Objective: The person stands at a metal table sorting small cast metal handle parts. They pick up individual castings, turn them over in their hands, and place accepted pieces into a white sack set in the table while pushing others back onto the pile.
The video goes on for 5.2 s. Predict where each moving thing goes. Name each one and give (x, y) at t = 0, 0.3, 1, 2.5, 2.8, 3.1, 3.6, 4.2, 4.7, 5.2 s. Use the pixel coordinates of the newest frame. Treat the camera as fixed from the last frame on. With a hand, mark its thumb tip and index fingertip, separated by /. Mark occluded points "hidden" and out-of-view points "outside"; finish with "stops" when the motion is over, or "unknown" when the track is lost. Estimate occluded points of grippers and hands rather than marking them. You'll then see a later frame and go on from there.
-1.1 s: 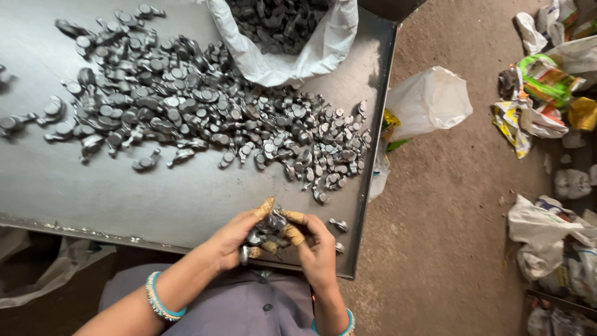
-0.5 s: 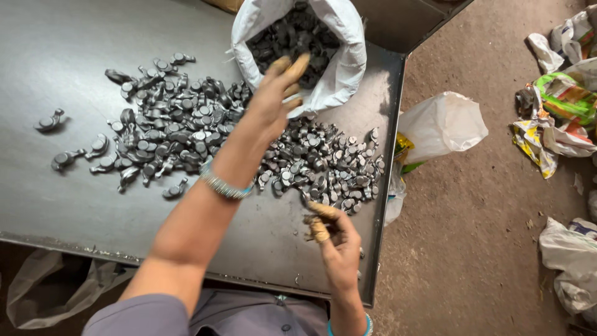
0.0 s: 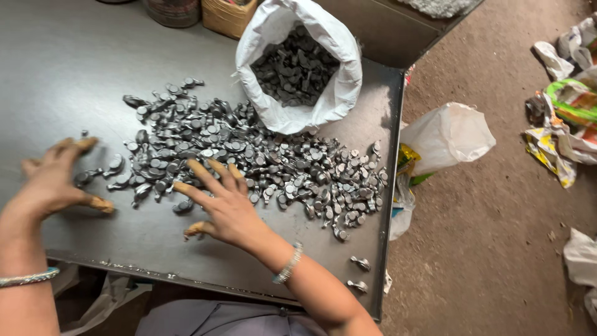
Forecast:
cluster of metal castings: (142, 187) (174, 199) (297, 233) (301, 226) stops
small metal handle casting: hidden hidden hidden (328, 262) (340, 271) (334, 273) (318, 264) (153, 242) (45, 302) hidden
left hand: (130, 210)/(111, 124) (174, 221)/(179, 161) (281, 245)/(290, 204) (297, 263)/(295, 243) (303, 259)/(302, 240) (305, 253)/(308, 246) (307, 245)/(311, 235) (137, 235)/(149, 222) (37, 279)/(38, 279) (85, 217)/(55, 213)
right hand: (196, 233)/(185, 188) (203, 229)/(192, 194) (315, 254)/(317, 237) (330, 277)/(335, 257) (345, 274)/(341, 255) (340, 278)/(342, 261) (323, 271)/(327, 252) (323, 272)/(323, 254) (307, 263)/(311, 244) (297, 270)/(303, 250)

